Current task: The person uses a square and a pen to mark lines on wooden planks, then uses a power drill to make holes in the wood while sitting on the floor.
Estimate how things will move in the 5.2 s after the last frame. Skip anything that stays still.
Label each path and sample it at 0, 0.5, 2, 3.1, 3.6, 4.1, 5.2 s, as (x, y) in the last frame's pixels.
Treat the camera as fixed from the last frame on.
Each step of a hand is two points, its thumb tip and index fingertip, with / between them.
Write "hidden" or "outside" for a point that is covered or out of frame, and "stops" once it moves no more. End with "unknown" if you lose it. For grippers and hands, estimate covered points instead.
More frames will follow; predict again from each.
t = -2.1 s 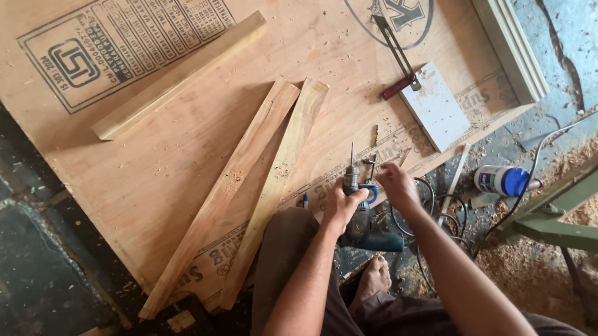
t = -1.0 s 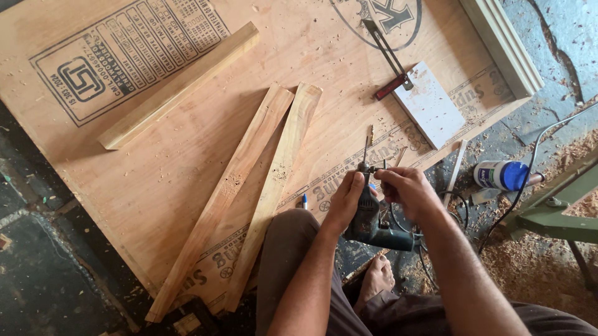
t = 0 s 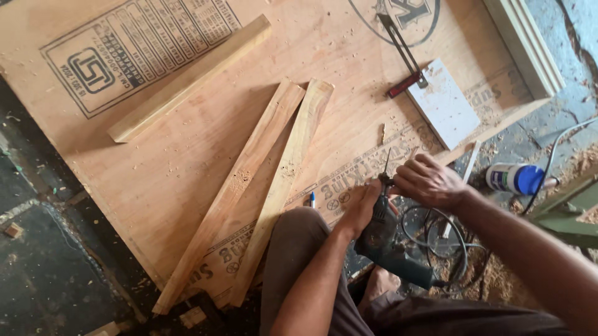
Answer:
teal power drill: (379, 233) (377, 226) (377, 225) (381, 222) (377, 223) (376, 223) (370, 222)
black chuck key: (392, 181) (393, 180) (397, 173) (406, 168) (391, 161) hidden (382, 154)
thin dark drill bit: (387, 161) (387, 155) (388, 156) (383, 154) (384, 153) (383, 155) (399, 117)
left hand: (375, 179)/(391, 196) (376, 178)/(385, 186) (377, 177)/(386, 186) (368, 173)/(388, 194) (377, 177)/(380, 182) (377, 182)/(382, 186) (377, 186)/(367, 188)
right hand: (393, 186)/(398, 178) (397, 178)/(392, 194) (406, 182)/(404, 177) (409, 175)/(412, 165) (390, 155)/(388, 165) (391, 144)/(380, 148) (399, 159)/(401, 164)

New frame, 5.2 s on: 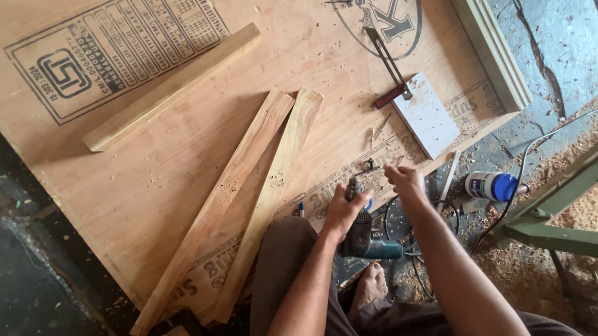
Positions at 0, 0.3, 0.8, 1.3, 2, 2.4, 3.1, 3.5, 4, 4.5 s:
brass-coloured twist drill bit: (372, 137) (372, 137) (375, 144) (395, 167) (381, 171) (376, 171) (372, 169) (372, 169) (372, 170) (369, 174)
left hand: (365, 194)/(355, 195) (361, 192)/(358, 198) (367, 191)/(352, 197) (369, 190)/(362, 194) (383, 197)/(366, 196) (378, 198)/(369, 199) (381, 195)/(370, 192) (376, 192)/(374, 186) (376, 194)/(372, 192) (379, 196)/(370, 192)
right hand: (385, 166)/(386, 171) (366, 145)/(371, 141) (372, 152)/(372, 134) (398, 173)/(395, 160) (383, 170)/(381, 159) (375, 172)/(375, 156) (370, 170)/(370, 156) (369, 169)/(370, 155) (369, 170)/(369, 160) (368, 168)/(366, 170)

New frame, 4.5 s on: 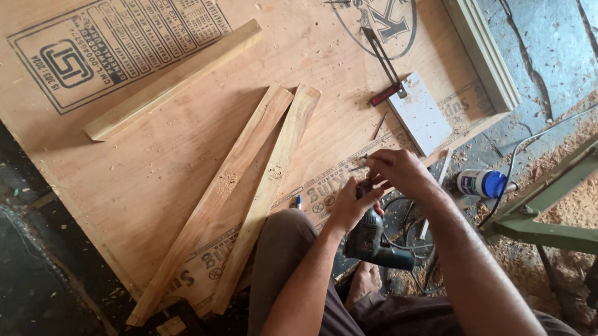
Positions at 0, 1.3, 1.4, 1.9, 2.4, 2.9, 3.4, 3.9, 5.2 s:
teal power drill: (367, 231) (433, 244) (432, 241) (455, 229) (463, 252) (450, 244) (448, 242) (455, 248) (455, 251)
brass-coloured twist drill bit: (370, 168) (543, 200) (529, 188) outside outside outside outside outside outside
left hand: (380, 191)/(372, 189) (558, 288)/(555, 212) (548, 266)/(545, 200) (588, 266)/outside outside outside outside/(597, 217) outside outside/(583, 196)
right hand: (369, 164)/(367, 166) (409, 245)/(436, 218) (413, 242)/(441, 212) (419, 221)/(451, 194) (416, 237)/(477, 216) (407, 227)/(445, 195) (408, 230)/(448, 199) (412, 230)/(451, 202) (412, 233)/(459, 202)

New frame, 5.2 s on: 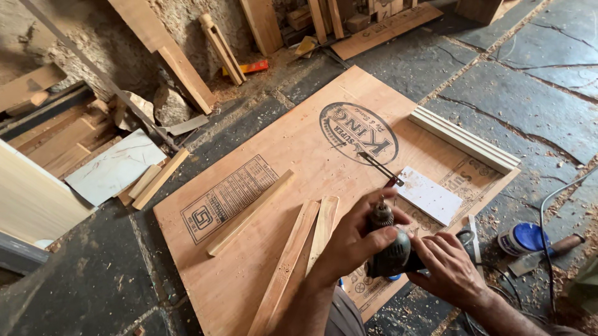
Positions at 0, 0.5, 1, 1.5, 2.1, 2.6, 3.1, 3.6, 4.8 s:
teal power drill: (389, 252) (383, 250) (397, 276) (407, 280) (413, 278) (415, 285) (392, 280) (387, 273) (401, 272)
black chuck key: hidden hidden hidden (376, 220) (376, 220) (376, 220) (400, 230) (408, 228) (384, 235)
brass-coloured twist drill bit: (381, 202) (362, 193) (366, 220) (382, 227) (383, 229) (389, 233) (383, 229) (388, 223) (385, 213)
left hand: (393, 233)/(391, 194) (386, 200)/(378, 203) (389, 230)/(384, 229) (401, 240)/(397, 237) (403, 238)/(401, 243) (407, 249)/(409, 255) (396, 243)/(398, 247) (383, 234)/(392, 229) (390, 243)/(391, 226)
right hand: (407, 272)/(412, 234) (406, 274)/(401, 230) (430, 304)/(409, 255) (438, 311)/(427, 274) (444, 314)/(429, 267) (446, 321)/(432, 275) (410, 241)/(418, 238) (420, 230)/(424, 231) (428, 286)/(425, 273)

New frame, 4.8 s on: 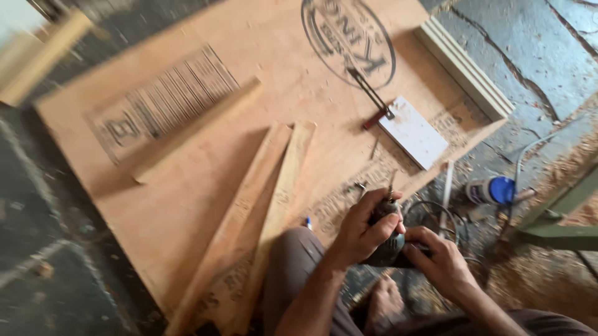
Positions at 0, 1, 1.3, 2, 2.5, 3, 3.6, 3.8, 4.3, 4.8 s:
teal power drill: (389, 241) (399, 260) (395, 257) (361, 245) (360, 241) (365, 230) (371, 234) stops
black chuck key: (361, 187) (361, 187) (361, 187) (361, 187) (374, 190) (391, 187) (383, 192) (382, 193) (380, 196) (380, 199)
brass-coloured twist drill bit: (392, 180) (415, 239) (408, 236) (347, 186) (355, 188) (357, 180) (372, 181) (373, 182) (373, 183) (377, 186)
left hand: (393, 219)/(396, 196) (443, 253)/(441, 234) (439, 244)/(434, 226) (366, 210)/(363, 209) (369, 206)/(366, 208) (363, 196)/(364, 196) (371, 197)/(375, 194) (375, 200)/(375, 194) (381, 202)/(374, 192) (371, 195)/(382, 197)
right hand: (406, 249)/(404, 234) (402, 256)/(408, 233) (397, 253)/(406, 229) (390, 278)/(378, 237) (375, 198)/(377, 190) (389, 190)/(391, 188) (388, 198)/(392, 190) (385, 199)/(388, 192) (382, 200)/(383, 193) (386, 204)/(382, 196)

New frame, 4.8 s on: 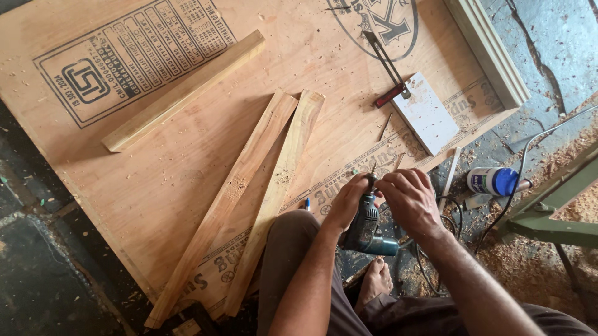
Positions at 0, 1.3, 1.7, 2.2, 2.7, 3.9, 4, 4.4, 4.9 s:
teal power drill: (363, 225) (364, 230) (367, 224) (366, 223) (364, 222) outside outside outside outside
black chuck key: (377, 185) (372, 186) (390, 188) hidden hidden (358, 169) stops
brass-coloured twist drill bit: (373, 169) (367, 174) (372, 167) (362, 164) (365, 162) (291, 315) (303, 314) (325, 327) outside
long thin steel nail: hidden hidden hidden hidden hidden (374, 153) (373, 167) (357, 300) outside
left hand: (366, 180)/(376, 180) (364, 181)/(372, 188) (365, 176)/(373, 181) (356, 171)/(371, 173) (368, 172)/(372, 173) (302, 325)/(299, 315) (317, 328)/(317, 319) outside/(328, 318) outside
right hand: (383, 190)/(379, 181) (376, 190)/(380, 189) (392, 191)/(394, 191) (384, 213)/(390, 222) (379, 211)/(383, 219) (387, 151)/(376, 140) (386, 147)/(381, 132) (348, 285)/(337, 277) (342, 334)/(332, 325)

